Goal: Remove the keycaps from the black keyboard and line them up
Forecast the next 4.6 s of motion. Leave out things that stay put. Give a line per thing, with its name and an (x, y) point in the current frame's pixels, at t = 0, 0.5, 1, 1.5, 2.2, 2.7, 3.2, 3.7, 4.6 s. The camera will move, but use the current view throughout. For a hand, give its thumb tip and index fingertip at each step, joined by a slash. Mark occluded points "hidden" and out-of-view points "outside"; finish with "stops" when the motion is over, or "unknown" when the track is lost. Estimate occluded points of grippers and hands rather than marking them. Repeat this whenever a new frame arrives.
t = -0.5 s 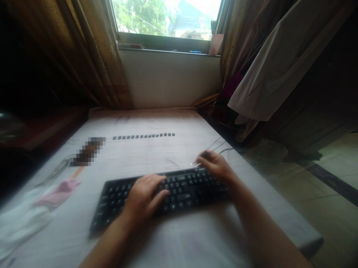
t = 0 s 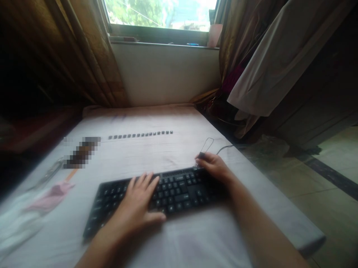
wire keycap puller with black handle: (202, 156) (199, 159) (193, 157) (198, 157) (205, 152) (174, 168) (171, 181) (175, 192) hidden
black keycap: hidden hidden hidden hidden (196, 162) (161, 181) (154, 180) (153, 179) hidden
left hand: (161, 216)/(159, 178) (160, 219)/(159, 178) (159, 218)/(159, 179) (160, 218)/(160, 178) (161, 216)/(160, 178) (161, 189)/(162, 182) (155, 182)/(156, 179) (153, 180)/(154, 177) (153, 180)/(155, 174)
right hand: (195, 160)/(196, 160) (195, 164)/(194, 166) (192, 163)/(196, 166) (193, 162)/(195, 167) (198, 155)/(197, 161) (164, 174)/(163, 180) (170, 175)/(161, 172) (169, 178)/(163, 180) (155, 179)/(151, 176)

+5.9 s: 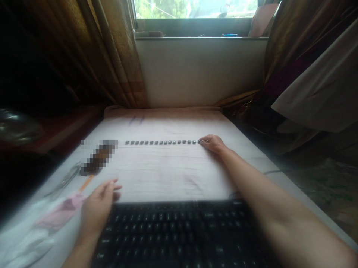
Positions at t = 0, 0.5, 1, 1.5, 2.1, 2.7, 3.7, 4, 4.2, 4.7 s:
wire keycap puller with black handle: (197, 222) (197, 222) (197, 222) (197, 222) (197, 222) (197, 222) hidden hidden hidden (207, 179)
left hand: (113, 182)/(115, 181) (114, 183)/(116, 181) (115, 183)/(116, 181) (116, 183)/(117, 181) (116, 183)/(118, 181) (113, 184)/(118, 180) (106, 195)/(112, 189) (105, 196)/(111, 190) (105, 197)/(112, 191) (111, 201)/(117, 196)
right hand: (201, 143)/(199, 141) (200, 143)/(198, 138) (195, 142)/(194, 141) (200, 143)/(198, 141) (203, 144)/(201, 141) (243, 177)/(237, 170) (212, 206)/(196, 203) (192, 210)/(190, 216) (194, 208)/(194, 218) (178, 210)/(185, 202)

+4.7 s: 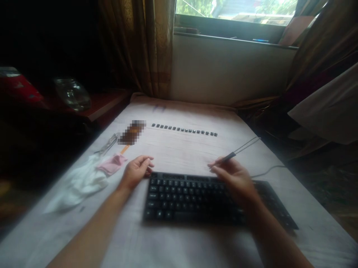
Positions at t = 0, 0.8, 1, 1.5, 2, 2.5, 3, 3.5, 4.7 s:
wire keycap puller with black handle: (229, 156) (203, 169) (191, 173) (167, 176) (162, 180) (159, 180) (158, 179) (170, 170) (189, 168)
black keycap: (153, 182) (153, 182) (153, 182) hidden hidden hidden hidden (154, 177) (168, 174)
left hand: (154, 159)/(153, 160) (140, 152)/(141, 153) (141, 153)/(143, 154) (143, 153)/(144, 154) (143, 154)/(145, 155) (144, 154)/(146, 155) (151, 161)/(153, 159) (159, 173)/(161, 174) (166, 176)/(166, 175)
right hand: (212, 167)/(215, 165) (183, 170)/(181, 175) (172, 174)/(170, 176) (156, 179)/(155, 180) (154, 181)/(155, 186) (152, 183)/(156, 187) (151, 183)/(157, 186) (158, 173)/(157, 181) (184, 169)/(179, 175)

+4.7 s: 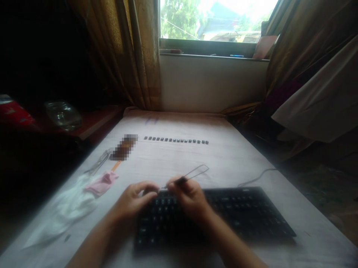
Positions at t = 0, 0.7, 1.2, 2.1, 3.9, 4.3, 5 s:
wire keycap puller with black handle: (181, 181) (232, 177) (231, 178) (250, 175) (251, 183) (191, 172) (154, 172)
black keycap: (158, 191) (143, 144) stops
left hand: (156, 193)/(157, 191) (144, 147)/(144, 144) (144, 145)/(144, 144) (146, 150)/(146, 145) (134, 169)/(139, 166) (136, 164)/(141, 164) (125, 160)/(135, 160)
right hand: (171, 184)/(167, 191) (219, 178)/(216, 180) (217, 178)/(214, 180) (234, 174)/(232, 177) (240, 184)/(241, 191) (179, 181)/(182, 180) (146, 179)/(148, 181)

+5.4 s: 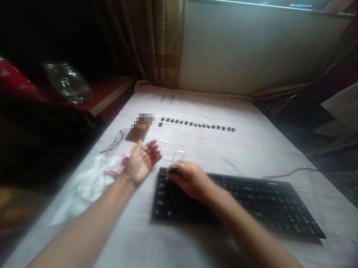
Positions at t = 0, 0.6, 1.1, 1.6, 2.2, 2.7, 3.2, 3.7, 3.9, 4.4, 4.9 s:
wire keycap puller with black handle: (173, 170) (165, 172) (173, 169) (200, 157) (214, 177) (252, 170) (274, 173) (282, 174) (279, 174) (281, 172) (282, 172)
black keycap: hidden hidden hidden (183, 170) (196, 180) (178, 163) (163, 122) stops
left hand: (141, 140)/(154, 141) (156, 148)/(162, 146) (164, 161)/(169, 158) (164, 159)/(168, 155) (190, 186)/(192, 181) (176, 167)/(175, 162) (166, 123)/(166, 122) stops
right hand: (169, 174)/(169, 178) (166, 175)/(168, 181) (168, 174)/(169, 178) (190, 162)/(188, 167) (204, 179)/(199, 182) (234, 169)/(230, 168) (256, 173)/(252, 170) (263, 172)/(259, 170) (260, 173)/(256, 170) (260, 171)/(261, 167) (264, 167)/(260, 167)

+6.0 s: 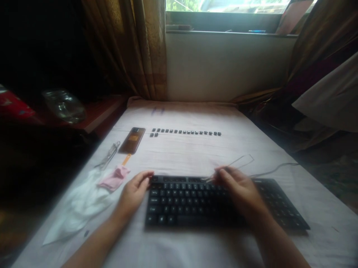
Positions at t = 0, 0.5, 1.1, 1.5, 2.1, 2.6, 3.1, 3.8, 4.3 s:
wire keycap puller with black handle: (222, 172) (213, 165) (227, 164) (216, 161) (196, 158) (174, 168) (167, 173) (174, 174) (190, 163)
black keycap: hidden (167, 186) (167, 186) (167, 186) (167, 186) hidden hidden hidden (176, 177)
left hand: (152, 177)/(153, 173) (144, 173)/(145, 171) (147, 178)/(148, 176) (147, 178)/(148, 177) (147, 178)/(148, 177) (148, 178)/(149, 177) (148, 179)/(149, 178) (157, 229)/(157, 176) (158, 196)/(159, 177)
right hand: (219, 169)/(216, 172) (209, 163)/(209, 167) (226, 157)/(226, 160) (214, 156)/(214, 159) (193, 155)/(194, 159) (171, 172)/(170, 175) (164, 178)/(164, 182) (168, 180)/(168, 179) (182, 165)/(185, 167)

